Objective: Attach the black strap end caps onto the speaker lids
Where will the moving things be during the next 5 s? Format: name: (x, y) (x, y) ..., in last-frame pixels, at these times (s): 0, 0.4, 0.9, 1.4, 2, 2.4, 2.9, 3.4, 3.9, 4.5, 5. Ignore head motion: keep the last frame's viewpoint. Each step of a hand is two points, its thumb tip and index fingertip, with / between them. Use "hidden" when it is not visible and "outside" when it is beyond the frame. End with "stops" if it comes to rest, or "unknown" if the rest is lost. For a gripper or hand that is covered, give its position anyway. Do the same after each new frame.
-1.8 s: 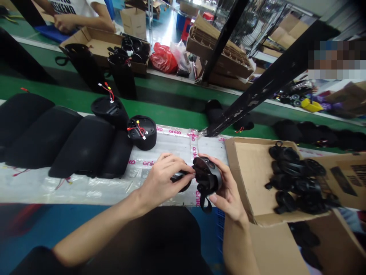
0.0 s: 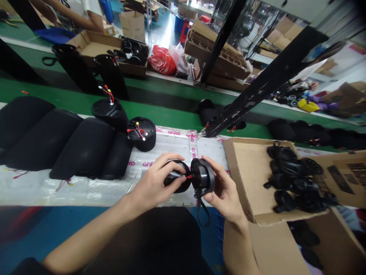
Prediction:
black cylindrical speaker: (177, 176) (173, 176) (178, 178) (182, 174) (183, 177) (178, 173) (178, 174) (183, 176) (179, 181) (178, 128) (156, 88)
black end cap with strap: (202, 177) (188, 178) (181, 176) (184, 171) (185, 174) (179, 169) (179, 170) (185, 174) (180, 180) (189, 118) (157, 74)
left hand: (184, 176)/(187, 175) (176, 175)/(181, 174) (167, 184)/(177, 156) (166, 167)/(177, 156) (170, 182)/(171, 163) (165, 165)/(175, 161) (165, 168)/(175, 158) (170, 165)/(184, 160) (170, 166)/(183, 161) (145, 176)/(154, 166) (157, 181)/(162, 185)
right hand: (202, 196)/(201, 157) (178, 199)/(193, 158) (165, 194)/(185, 159) (191, 177)/(194, 164) (191, 181)/(192, 173) (191, 182)/(190, 171) (188, 183)/(190, 171) (188, 185)/(193, 166) (186, 186)/(191, 166) (173, 148)/(180, 133) (155, 97)/(160, 89)

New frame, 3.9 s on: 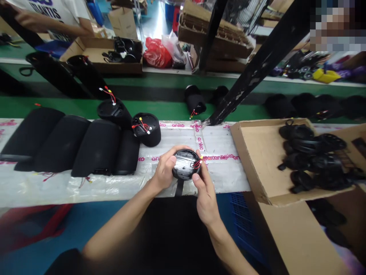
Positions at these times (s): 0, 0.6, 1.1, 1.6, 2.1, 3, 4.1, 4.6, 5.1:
black cylindrical speaker: (185, 166) (173, 110) (151, 79) (146, 76) stops
black end cap with strap: (185, 163) (179, 92) (149, 63) (142, 57) stops
black cylindrical speaker: (194, 99) (194, 99) (194, 99) (184, 103) (183, 147) (190, 157) stops
left hand: (176, 156)/(189, 151) (155, 169)/(161, 159) (167, 173)/(172, 177) (178, 166)/(183, 162) (194, 156)/(177, 133) (185, 156)/(187, 138) (183, 143)/(182, 150) (186, 144)/(185, 148) (191, 140)/(186, 144)
right hand: (195, 174)/(198, 154) (178, 140)/(183, 124) (154, 93)/(158, 83) (189, 115)/(193, 96) (201, 157)/(206, 130) (195, 167)/(202, 144) (201, 146)/(199, 148) (203, 153)/(208, 157) (199, 150)/(199, 156)

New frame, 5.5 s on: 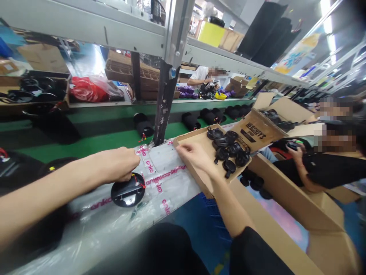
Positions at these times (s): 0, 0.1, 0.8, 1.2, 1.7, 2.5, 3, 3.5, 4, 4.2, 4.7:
black cylindrical speaker: (128, 190) (127, 191) (117, 190) (117, 185) (113, 190) (109, 188) (112, 186) (112, 188) (112, 190) (103, 194) (110, 192)
black end cap with strap: hidden (220, 146) (152, 179) (150, 170) (131, 173) (126, 176) (127, 177) (111, 179) (105, 185) (103, 188) (101, 189)
left hand: (126, 170)/(121, 176) (132, 170)/(125, 179) (141, 197)/(133, 186) (142, 179)/(141, 179) (141, 180)/(142, 180) (134, 185)/(140, 182) (134, 184)/(141, 183) (138, 183)/(139, 183) (134, 186)/(138, 186) (114, 187)/(120, 179) (113, 189)/(125, 173)
right hand: (178, 149)/(178, 154) (206, 145)/(207, 145) (165, 188)/(162, 181) (165, 166)/(153, 163) (165, 176)/(149, 161) (159, 178)/(149, 164) (159, 180)/(150, 164) (154, 186)/(148, 163) (142, 202)/(141, 166) (133, 207)/(131, 171) (140, 186)/(144, 171)

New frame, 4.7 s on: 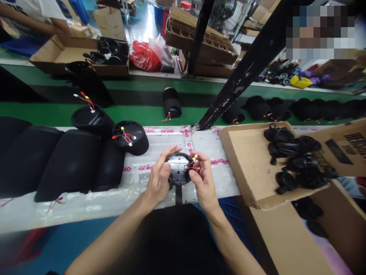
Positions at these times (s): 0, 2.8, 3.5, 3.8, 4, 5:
black cylindrical speaker: (178, 170) hidden (161, 87) stops
black end cap with strap: (178, 168) hidden (161, 70) stops
black cylindrical speaker: (172, 103) (136, 202) (171, 166) (174, 167) (174, 166) (170, 164)
left hand: (167, 162)/(176, 149) (141, 224)/(146, 153) (170, 182)/(159, 151) (174, 176)/(163, 154) (170, 173)/(162, 154) (169, 172)/(165, 148)

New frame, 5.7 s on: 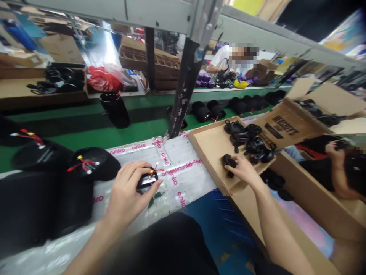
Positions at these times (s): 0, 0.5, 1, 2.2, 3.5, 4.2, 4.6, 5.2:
black cylindrical speaker: (146, 180) (143, 184) (143, 184) (145, 184) (136, 183) (142, 184) stops
black end cap with strap: (229, 162) (212, 157) hidden (166, 172) (153, 177) (144, 182) (144, 183) (145, 187)
left hand: (158, 178)/(152, 175) (155, 174)/(151, 174) (156, 174)/(155, 173) (153, 174)/(153, 172) (143, 182)/(146, 177) (127, 179)/(138, 166) (125, 182)/(132, 175) (129, 189)/(132, 177)
right hand: (224, 165)/(227, 159) (218, 158)/(216, 150) unknown

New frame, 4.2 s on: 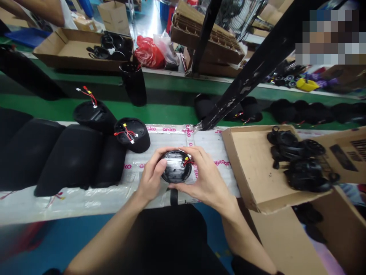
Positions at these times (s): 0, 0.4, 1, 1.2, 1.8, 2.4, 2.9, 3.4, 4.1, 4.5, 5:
black cylindrical speaker: (175, 168) (175, 169) (175, 170) (176, 166) (176, 168) (171, 188) (173, 183) (176, 179) (177, 169) (177, 165) (178, 123)
black end cap with strap: (176, 166) (175, 166) (175, 169) (176, 164) (177, 165) (171, 187) (173, 189) (175, 182) (178, 168) (178, 163) (197, 111)
left hand: (163, 158)/(173, 149) (160, 161)/(165, 155) (163, 169)/(166, 157) (169, 163)/(169, 155) (167, 154)/(182, 152) (158, 176)/(176, 164) (161, 186)/(179, 170) (166, 170)/(184, 165) (175, 150)/(187, 155) (176, 146)/(186, 153) (150, 185)/(155, 161)
right hand: (171, 186)/(179, 148) (188, 164)/(187, 154) (187, 173)/(187, 160) (188, 170)/(187, 157) (187, 167)/(184, 152) (183, 186)/(186, 165) (183, 199)/(187, 175) (184, 188)/(192, 168) (189, 172)/(187, 162) (181, 180)/(181, 158) (167, 142)/(174, 121)

